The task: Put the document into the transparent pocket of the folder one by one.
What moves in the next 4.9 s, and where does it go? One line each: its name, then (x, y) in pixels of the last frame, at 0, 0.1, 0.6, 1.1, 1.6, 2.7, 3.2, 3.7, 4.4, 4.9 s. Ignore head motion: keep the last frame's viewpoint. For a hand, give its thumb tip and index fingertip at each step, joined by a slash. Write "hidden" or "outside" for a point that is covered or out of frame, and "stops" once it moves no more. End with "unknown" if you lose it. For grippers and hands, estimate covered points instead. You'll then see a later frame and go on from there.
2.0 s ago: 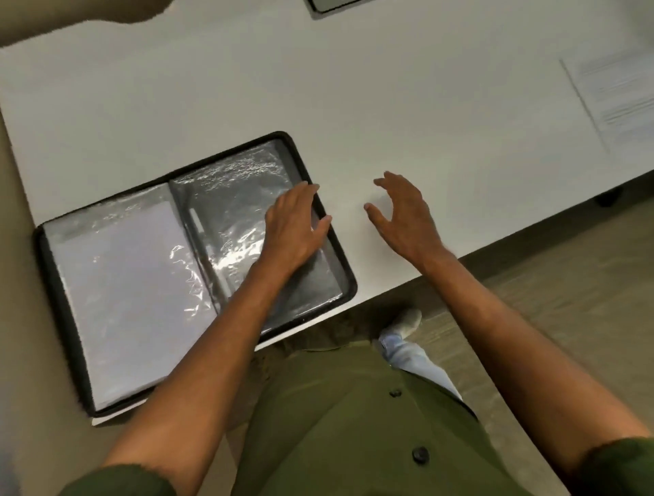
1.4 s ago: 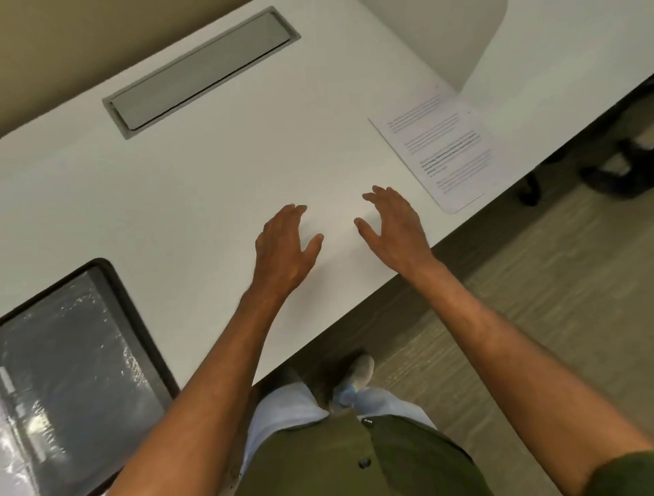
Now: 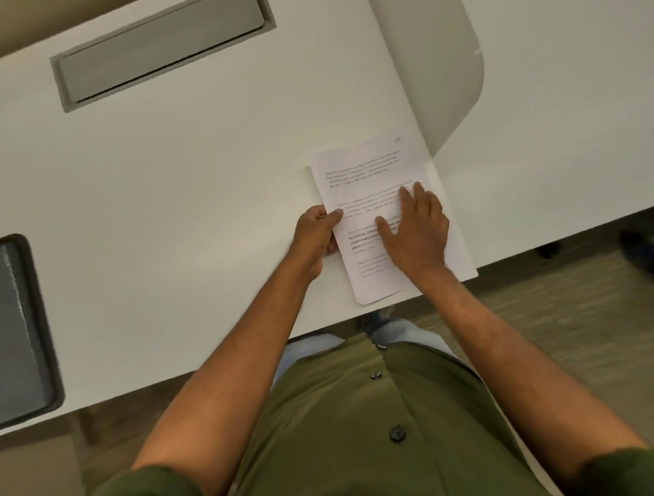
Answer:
printed paper sheet: (380, 217) (376, 216) (300, 204) outside outside outside outside outside outside outside
left hand: (339, 213)/(342, 212) (339, 225)/(342, 219) (247, 232)/(254, 220) outside outside outside outside outside outside outside
right hand: (382, 218)/(408, 189) (383, 217)/(404, 189) (330, 181)/(336, 171) outside outside outside outside outside outside outside

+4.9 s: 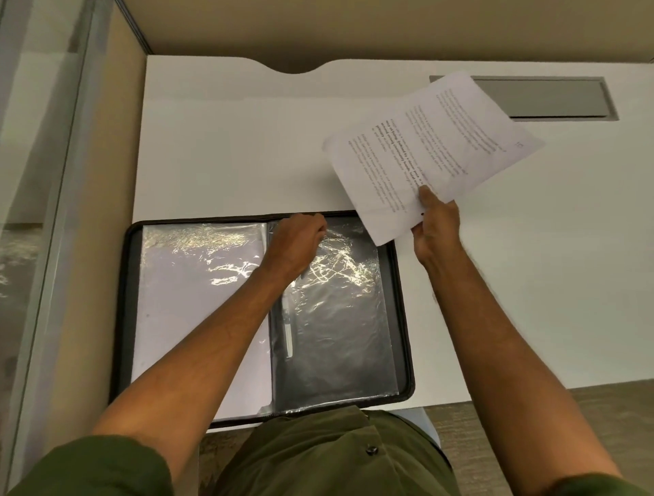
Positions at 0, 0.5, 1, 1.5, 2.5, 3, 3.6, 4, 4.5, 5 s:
printed paper sheet: (424, 153) (404, 124) (357, 136) (342, 155) (321, 204) (325, 219) (328, 249) (330, 262) (332, 279) (331, 294)
left hand: (319, 228)/(320, 236) (323, 228)/(323, 234) (322, 223)/(318, 225) (323, 215)/(323, 218) (276, 197)/(273, 200) (283, 200)/(273, 211) (282, 200)/(270, 210) (287, 208)/(276, 218) (285, 213)/(280, 219) (292, 225)/(290, 218)
right hand: (416, 190)/(424, 178) (387, 171)/(400, 164) (360, 182)/(366, 167) (355, 192)/(355, 178) (348, 219)/(341, 206) (349, 209)/(347, 208) (349, 212)/(345, 208) (347, 195)/(346, 199) (341, 208)/(339, 211) (336, 223)/(331, 223)

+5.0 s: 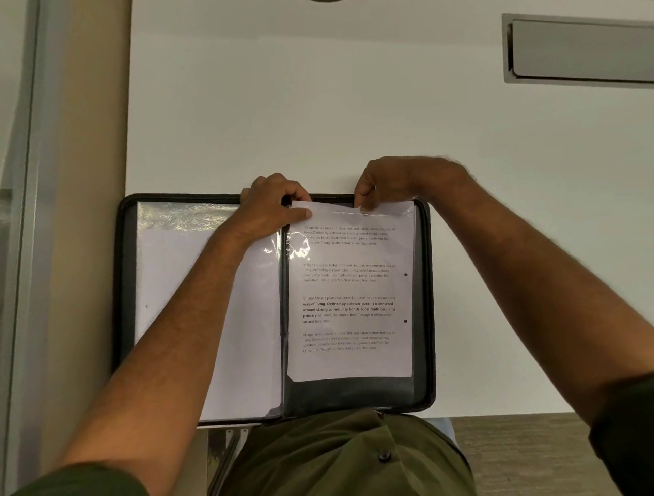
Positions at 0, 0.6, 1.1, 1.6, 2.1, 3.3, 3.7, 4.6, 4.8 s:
printed paper sheet: (350, 290) (350, 322) (356, 318) (356, 318) (356, 318) (356, 318) hidden hidden hidden
blue zippered document folder: (280, 307) (280, 307) (280, 307) (280, 307) (280, 307) (287, 346) (289, 330) (290, 309) (290, 308)
left hand: (312, 212)/(309, 203) (312, 213)/(306, 209) (304, 205)/(304, 193) (230, 292)/(198, 262) (201, 328)/(148, 318) (325, 356)/(326, 362) (382, 351)/(381, 343) (165, 335)/(118, 328) (164, 333)/(125, 328)
right hand: (364, 212)/(358, 210) (368, 245)/(362, 239) (361, 200)/(372, 217) (379, 265)/(394, 229) (402, 332)/(415, 299) (370, 328)/(368, 304) (402, 322)/(404, 299) (396, 335)/(419, 304) (395, 334)/(420, 303)

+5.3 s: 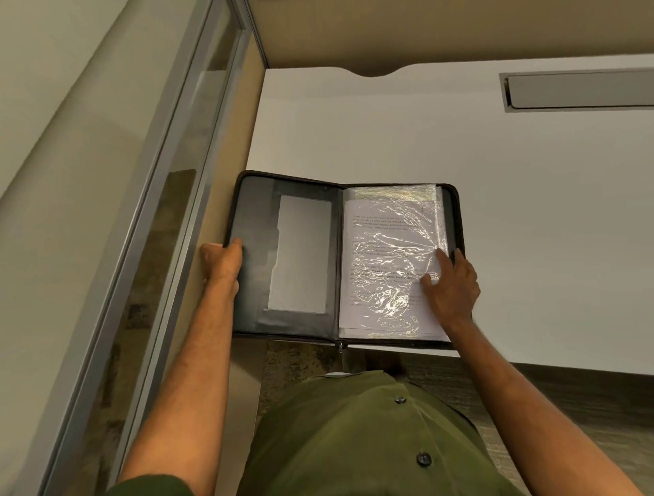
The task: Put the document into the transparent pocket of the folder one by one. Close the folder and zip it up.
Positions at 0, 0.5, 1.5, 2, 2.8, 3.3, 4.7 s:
blue zippered document folder: (341, 262) (355, 261) (402, 264) (405, 238) (411, 187) (416, 183) (416, 180)
left hand: (239, 242)/(238, 252) (279, 201)/(282, 213) (363, 270)/(349, 267) (364, 239)/(352, 243) (376, 193)/(362, 192) (365, 229)/(363, 228) (358, 256)/(358, 256)
right hand: (426, 277)/(440, 254) (422, 272)/(438, 252) (465, 291)/(465, 283) (455, 248)/(459, 250) (462, 200)/(468, 192) (449, 230)/(449, 220) (377, 255)/(380, 267)

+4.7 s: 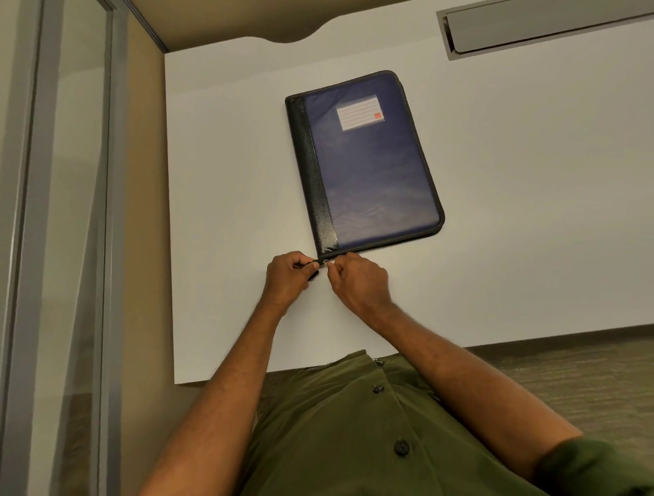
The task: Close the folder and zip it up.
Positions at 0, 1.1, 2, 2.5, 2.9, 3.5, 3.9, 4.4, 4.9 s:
blue zippered document folder: (364, 164) (352, 174) (352, 174) (351, 173) (352, 172) (353, 177) stops
left hand: (314, 266)/(315, 267) (289, 273)/(288, 277) (389, 258)/(378, 215) (380, 255)/(389, 239) (384, 250)/(384, 250) (386, 257)/(386, 258) (388, 254)/(384, 260) (393, 247)/(385, 245) (370, 91)/(360, 88)
right hand: (335, 262)/(340, 274) (430, 248)/(440, 264) (419, 248)/(423, 224) (429, 245)/(431, 242) (429, 245)/(431, 244) (431, 190)/(430, 192) (426, 152)/(427, 154) (416, 122)/(416, 124) (417, 123)/(412, 124)

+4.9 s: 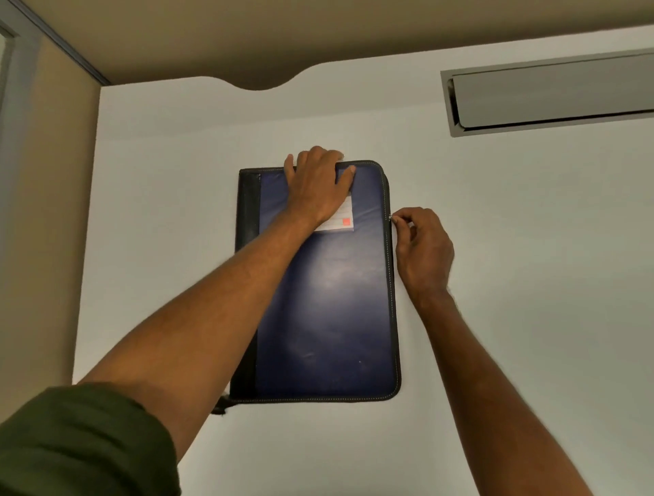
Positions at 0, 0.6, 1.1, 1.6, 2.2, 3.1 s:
left hand: (348, 170)/(338, 159) (360, 172)/(355, 167) (285, 193)/(249, 173) (284, 201)/(250, 176) (284, 199)/(251, 176) (281, 256)/(249, 225)
right hand: (405, 219)/(399, 218) (400, 171)/(389, 171) (395, 165)/(384, 164) (336, 156)/(328, 159) (259, 161)/(253, 164) (330, 223)/(339, 196)

